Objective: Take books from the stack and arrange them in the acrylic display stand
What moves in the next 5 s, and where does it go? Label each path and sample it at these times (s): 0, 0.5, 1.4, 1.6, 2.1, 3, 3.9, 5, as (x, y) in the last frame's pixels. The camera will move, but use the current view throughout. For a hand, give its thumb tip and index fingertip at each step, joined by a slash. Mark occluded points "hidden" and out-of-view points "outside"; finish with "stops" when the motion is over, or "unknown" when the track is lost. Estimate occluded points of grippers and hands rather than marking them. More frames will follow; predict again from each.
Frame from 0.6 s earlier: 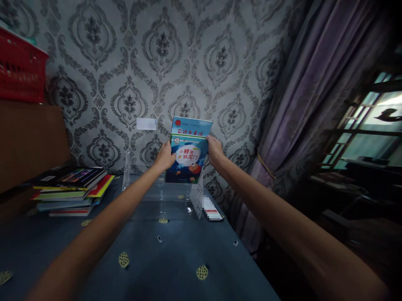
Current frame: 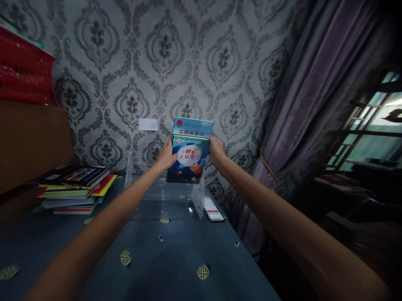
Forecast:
dark blue military sports book: (76, 174) (76, 174) (76, 174) (76, 174) (76, 174) (76, 174) (76, 176) (70, 189)
left hand: (176, 155)/(177, 141) (165, 161)/(168, 151) (159, 221)/(167, 215) (152, 240)/(160, 235) (152, 244)/(161, 238) (123, 212)/(120, 219) (91, 188)/(87, 175) (70, 217)/(78, 198)

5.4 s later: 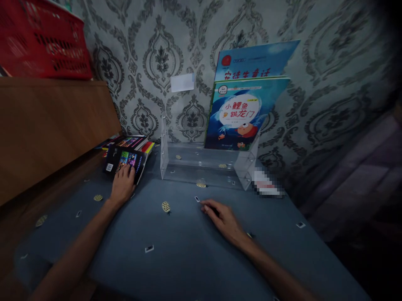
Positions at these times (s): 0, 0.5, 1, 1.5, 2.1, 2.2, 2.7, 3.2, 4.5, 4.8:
dark blue military sports book: (124, 163) (129, 179) (134, 193) (181, 220) (189, 220) (190, 221) (189, 221) (189, 221) (180, 227) (165, 219)
left hand: (132, 182)/(135, 168) (138, 191)/(143, 181) (146, 207)/(152, 196) (206, 258)/(200, 225) (173, 196)/(174, 197) (174, 195)/(175, 197) (175, 197)/(175, 197) (173, 198)/(170, 199) (180, 231)/(183, 222) (183, 214)/(179, 207)
right hand: (204, 207)/(197, 206) (204, 207)/(197, 204) (204, 207)/(197, 205) (204, 208)/(197, 205) (203, 208)/(197, 207) (208, 206)/(201, 204) (206, 208)/(204, 205) (198, 224)/(193, 214) (202, 225)/(196, 224) unknown

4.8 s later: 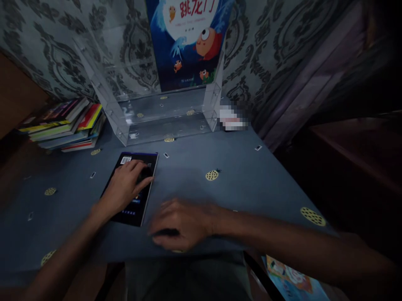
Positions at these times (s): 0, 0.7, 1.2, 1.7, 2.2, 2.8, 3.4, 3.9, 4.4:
dark blue military sports book: (133, 187) (122, 188) (123, 188) (122, 187) (123, 188) (126, 180) (130, 176) (132, 172) (132, 170)
left hand: (151, 175)/(148, 169) (151, 177)/(153, 164) (150, 176)/(151, 161) (150, 175)/(150, 161) (134, 169)/(138, 161) (117, 164)/(116, 165) (120, 163)/(120, 164) (124, 162)/(123, 161) (146, 198)/(149, 185)

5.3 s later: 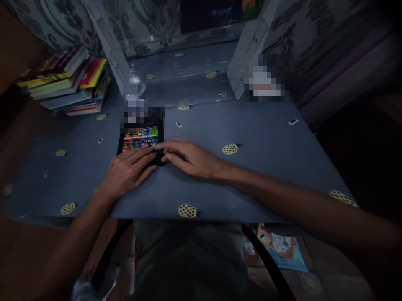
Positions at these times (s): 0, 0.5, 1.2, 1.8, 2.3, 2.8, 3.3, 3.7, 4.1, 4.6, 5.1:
dark blue military sports book: (142, 138) (140, 139) (136, 137) (137, 131) (195, 148) (158, 152) (157, 150) stops
left hand: (155, 166)/(157, 158) (128, 143)/(127, 133) (128, 138)/(124, 132) (130, 128)/(117, 113) (146, 172)/(172, 157) (129, 142)/(137, 142) (139, 135)/(144, 128) (139, 133)/(146, 126) stops
right hand: (166, 156)/(152, 152) (162, 165)/(157, 165) stops

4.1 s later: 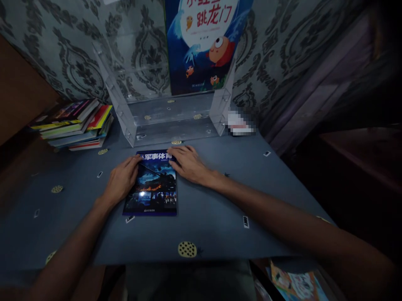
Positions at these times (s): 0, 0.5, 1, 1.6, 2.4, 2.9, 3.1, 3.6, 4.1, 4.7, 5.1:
left hand: (138, 165)/(144, 159) (138, 166)/(144, 159) (137, 166)/(144, 159) (137, 166)/(144, 159) (135, 163)/(137, 157) stops
right hand: (169, 161)/(165, 154) (166, 187)/(166, 154) (169, 222)/(157, 171) (163, 193)/(160, 164) (162, 187)/(163, 155) (163, 190)/(163, 155) (164, 189)/(163, 153) (169, 173)/(166, 150) (173, 166)/(171, 143) (175, 162)/(170, 153) (179, 174)/(171, 168)

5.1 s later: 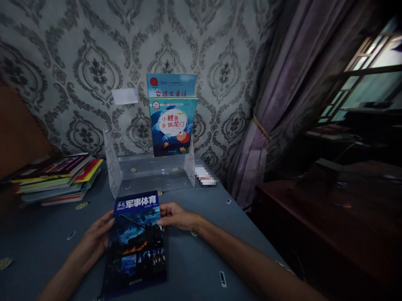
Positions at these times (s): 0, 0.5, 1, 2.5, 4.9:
dark blue military sports book: (137, 240) (138, 238) (141, 235) (152, 202) (178, 148)
left hand: (119, 221)/(119, 207) (121, 220)/(122, 207) (121, 227)/(128, 217) (137, 214)/(142, 192) (163, 151)/(160, 151)
right hand: (158, 225)/(151, 219) (159, 220)/(153, 218) (160, 215)/(153, 213) (171, 200)/(161, 198) (196, 149)/(190, 141)

